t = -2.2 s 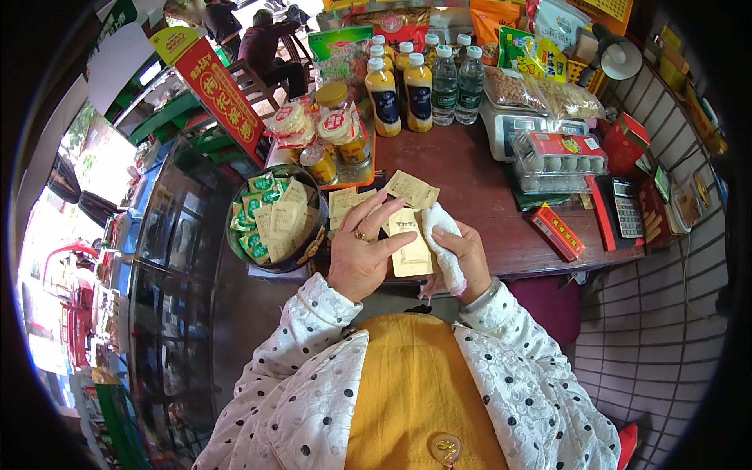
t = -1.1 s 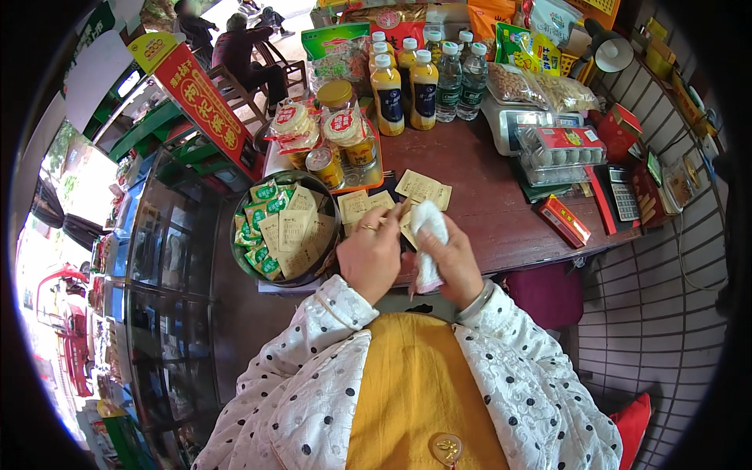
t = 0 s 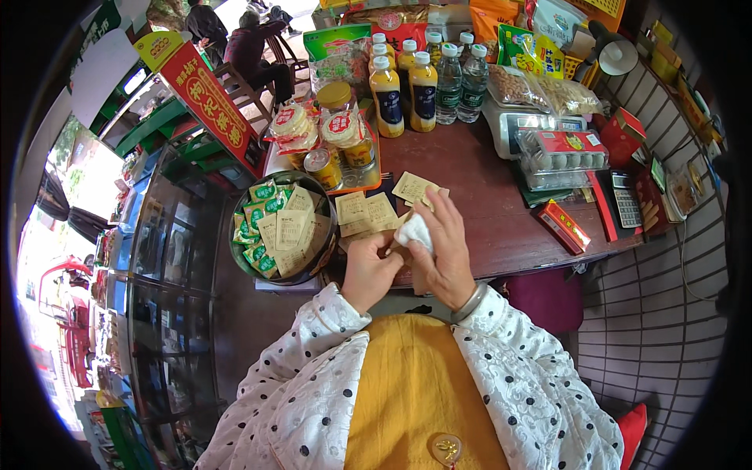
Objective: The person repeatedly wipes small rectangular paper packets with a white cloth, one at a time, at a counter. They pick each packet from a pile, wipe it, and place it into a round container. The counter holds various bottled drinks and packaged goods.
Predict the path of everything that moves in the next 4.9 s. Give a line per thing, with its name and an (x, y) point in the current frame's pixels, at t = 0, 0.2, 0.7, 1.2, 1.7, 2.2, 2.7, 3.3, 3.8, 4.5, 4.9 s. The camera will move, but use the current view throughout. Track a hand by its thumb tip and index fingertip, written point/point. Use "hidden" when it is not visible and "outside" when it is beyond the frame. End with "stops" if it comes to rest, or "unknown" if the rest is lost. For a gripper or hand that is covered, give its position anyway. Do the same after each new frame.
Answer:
white cloth: (415, 237) (413, 235) (421, 236) (437, 235) (428, 243) (425, 246) (426, 247) (463, 246) (480, 261) (487, 227) (477, 211)
tan paper packet: (397, 239) (401, 241) (404, 235) (343, 223) (303, 204) (307, 216) stops
tan paper packet: (411, 188) (411, 188) (411, 188) (411, 188) (411, 188) (411, 188) (411, 188) (411, 188) (415, 190) (450, 217) (452, 215)
left hand: (400, 245)/(403, 237) (408, 255)/(411, 248) (408, 249)/(411, 241) (333, 235)/(330, 230) (300, 210)/(294, 203) (307, 218)/(299, 220) (300, 216)/(294, 205) (392, 238)/(392, 218) (413, 193)/(430, 172) (456, 215)/(464, 202) (454, 226)/(460, 199)
right hand: (423, 235)/(431, 199) (416, 239)/(419, 205) (421, 243)/(420, 208) (432, 233)/(433, 203) (424, 240)/(421, 214) (423, 244)/(421, 218) (422, 245)/(419, 221) (463, 229)/(459, 216) (485, 244)/(475, 234) (484, 217)/(489, 194) (477, 202)/(480, 172)

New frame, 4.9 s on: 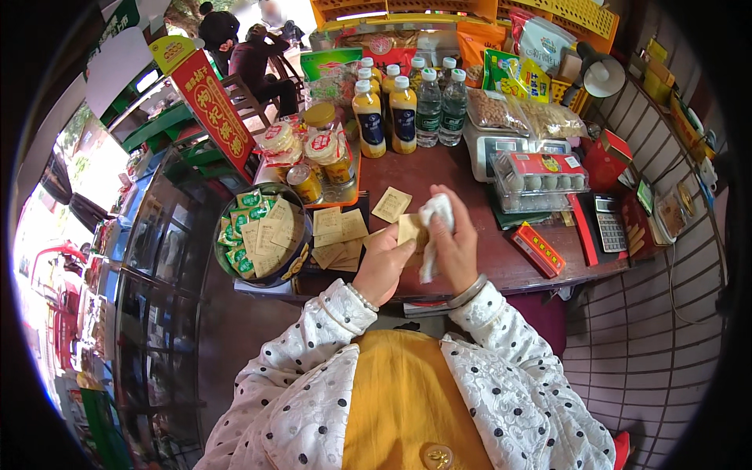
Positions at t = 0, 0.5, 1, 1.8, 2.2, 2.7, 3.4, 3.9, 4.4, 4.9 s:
white cloth: (435, 228) (428, 230) (425, 242) (368, 243) (392, 239) (383, 250) (367, 246) (399, 242) (402, 254) (389, 262)
tan paper packet: (412, 231) (394, 218) (394, 214) (360, 250) (349, 229) (356, 230) (364, 226) (362, 227) (365, 243) (267, 238)
left hand: (414, 242)/(422, 217) (385, 216)/(399, 202) (383, 225)/(382, 207) (375, 262)/(388, 241) (345, 221)/(365, 215) (341, 220)/(366, 211) (367, 244)/(372, 225) (352, 233)/(360, 222) (348, 251)/(351, 239) (259, 247)/(260, 244)
right hand: (436, 219)/(440, 191) (427, 224)/(430, 196) (408, 234)/(416, 218) (361, 246)/(363, 214) (380, 233)/(390, 207) (365, 255)/(373, 224) (366, 248)/(369, 218) (389, 225)/(393, 202) (388, 243)/(387, 227) (375, 251)/(373, 234)

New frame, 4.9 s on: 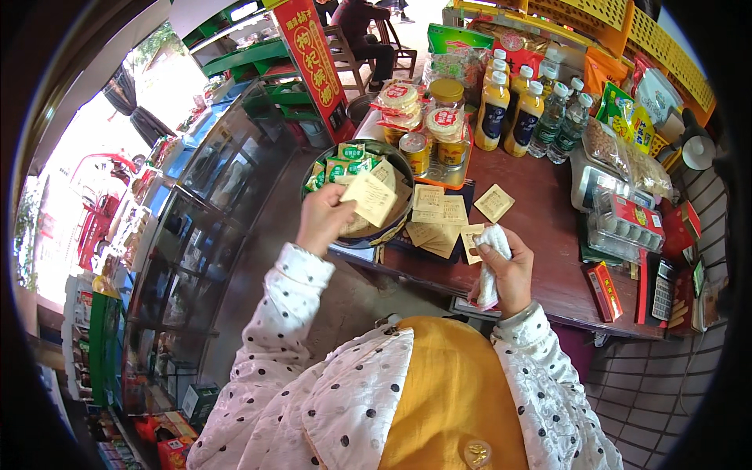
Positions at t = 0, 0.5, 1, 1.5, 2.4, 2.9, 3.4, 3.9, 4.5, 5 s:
white cloth: (491, 261) (488, 267) (485, 267) (477, 269) (466, 264) (477, 269) (488, 269) (570, 267) (541, 290) (516, 257)
tan paper packet: (369, 197) (344, 213) (346, 217) (375, 184) (409, 228) (345, 216) stops
tan paper packet: (472, 243) (472, 243) (472, 243) (472, 243) (472, 243) (472, 243) (472, 243) (472, 243) (480, 240) (499, 251)
left hand: (356, 204)/(357, 202) (330, 207)/(332, 199) (331, 206)/(326, 203) (350, 190)/(352, 194) (391, 228)/(394, 222) (335, 213)/(334, 202) (336, 210)/(331, 198) (448, 253)/(456, 233) (478, 244)/(480, 222) (504, 262)/(517, 253)
right hand: (482, 246)/(482, 229) (480, 255)/(482, 236) (476, 254)/(478, 238) (467, 254)/(468, 241) (451, 256)/(456, 232) (463, 260)/(468, 239) (483, 252)/(491, 235) (597, 240)/(573, 227) (552, 270)/(543, 265) (514, 249)/(527, 222)

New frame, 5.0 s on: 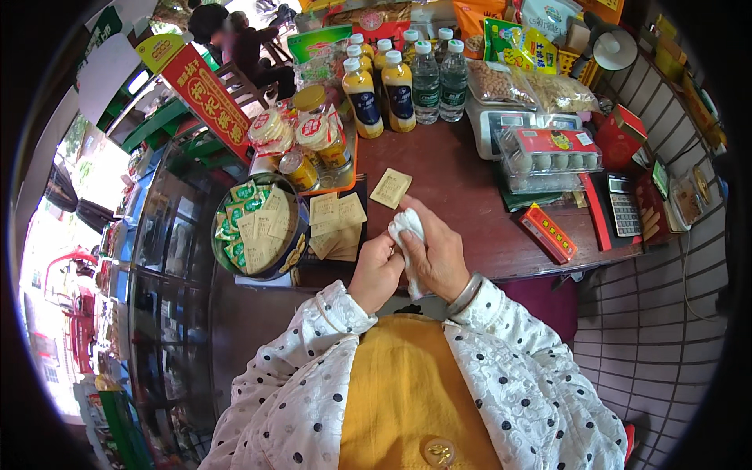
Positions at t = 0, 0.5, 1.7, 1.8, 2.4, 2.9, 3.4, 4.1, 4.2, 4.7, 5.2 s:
white cloth: (408, 241) (424, 240) (378, 263) (381, 257) (320, 269) (334, 263) (304, 276) (313, 276) (313, 276) (364, 271) (401, 275)
tan paper packet: (394, 239) (389, 227) (358, 273) (355, 273) (303, 240) (281, 250) (270, 258) (275, 287) (277, 286) (257, 221) (285, 212)
left hand: (405, 248)/(416, 234) (382, 230)/(386, 210) (367, 272)/(372, 263) (354, 269)/(359, 257) (305, 252)/(315, 241) (290, 269)/(288, 264) (267, 283)/(268, 267) (275, 295)/(280, 282) (280, 294)/(284, 281) (252, 224)/(250, 215) (288, 212)/(285, 200)
right hand: (402, 233)/(408, 200) (430, 211)/(417, 204) (369, 247)/(372, 213) (373, 235)/(373, 208) (321, 265)/(316, 228) (325, 232)/(329, 210) (287, 266)/(298, 233) (296, 270)/(300, 246) (298, 268)/(301, 244) (347, 257)/(352, 235) (386, 262)/(391, 238)

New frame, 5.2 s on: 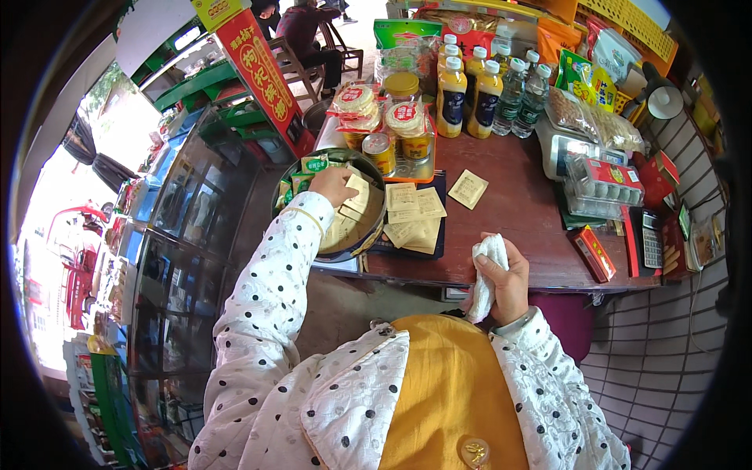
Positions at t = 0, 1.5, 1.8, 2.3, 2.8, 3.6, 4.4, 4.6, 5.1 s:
white cloth: (488, 273) (547, 236) (511, 213) (482, 224) (482, 212) (460, 226) (448, 210) (453, 212) (462, 218)
tan paper packet: (468, 189) (503, 213) (490, 215) (460, 195) (424, 184) (424, 189) (422, 210) (430, 211) (434, 194)
left hand: (356, 194)/(352, 182) (495, 210)/(500, 199) (494, 226)/(498, 212) (438, 190)/(457, 184) (429, 189)/(436, 187) (419, 193)/(424, 187) (434, 227)/(445, 197) (444, 224)/(455, 200) (423, 189)/(442, 176)
right hand: (478, 258)/(481, 237) (542, 226)/(549, 202) (511, 200)/(519, 177) (473, 203)/(471, 193) (482, 185)/(487, 165) (449, 210)/(456, 185) (441, 206)/(449, 167) (444, 196)/(451, 163) (456, 204)/(467, 169)

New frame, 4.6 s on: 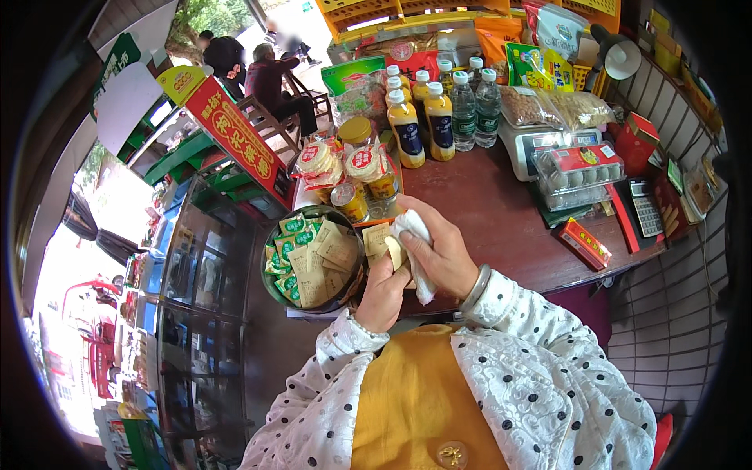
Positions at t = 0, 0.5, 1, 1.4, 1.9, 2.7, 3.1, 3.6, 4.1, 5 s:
white cloth: (414, 249) (425, 252) (414, 270) (455, 249) (446, 240) (442, 250) (439, 260) (451, 259) (479, 267) (472, 250)
tan paper packet: (395, 251) (394, 236) (392, 227) (422, 222) (397, 226) (309, 254) (316, 264) (314, 274) stops
tan paper packet: hidden hidden hidden hidden hidden (369, 242) (369, 242) (369, 242) (378, 237) (413, 214)
left hand: (410, 261)/(418, 236) (380, 234)/(399, 216) (365, 233)/(402, 216) (406, 239)/(403, 220) (403, 238)/(407, 229) (306, 255)/(302, 251) (307, 266)/(302, 270) (311, 264)/(300, 260) (387, 250)/(386, 238) (401, 227)/(403, 211)
right hand: (402, 237)/(402, 203) (417, 240)/(420, 204) (399, 276)/(407, 222) (441, 233)/(426, 210) (433, 228)/(433, 194) (432, 230)/(429, 211) (427, 241)/(424, 223) (443, 235)/(438, 220) (479, 226)/(465, 242) (480, 221)/(465, 215)

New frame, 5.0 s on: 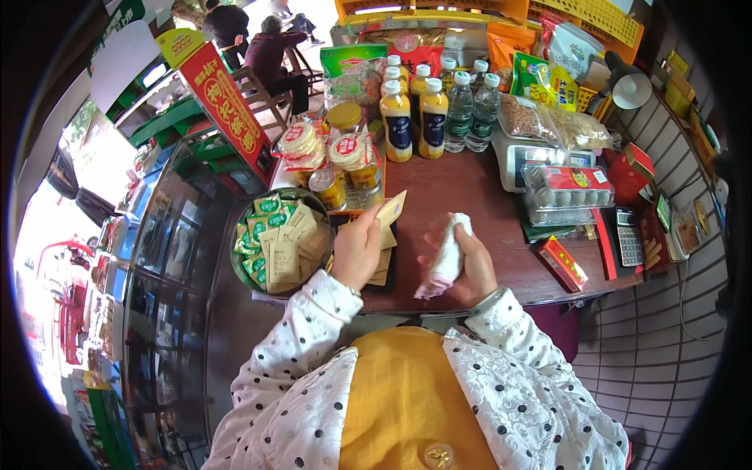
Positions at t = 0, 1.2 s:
white cloth: (448, 255) (501, 197)
tan paper packet: (391, 210) (377, 239)
left hand: (377, 223)/(381, 206) (374, 239)/(381, 231)
right hand: (460, 226)/(445, 218) (492, 181)/(492, 155)

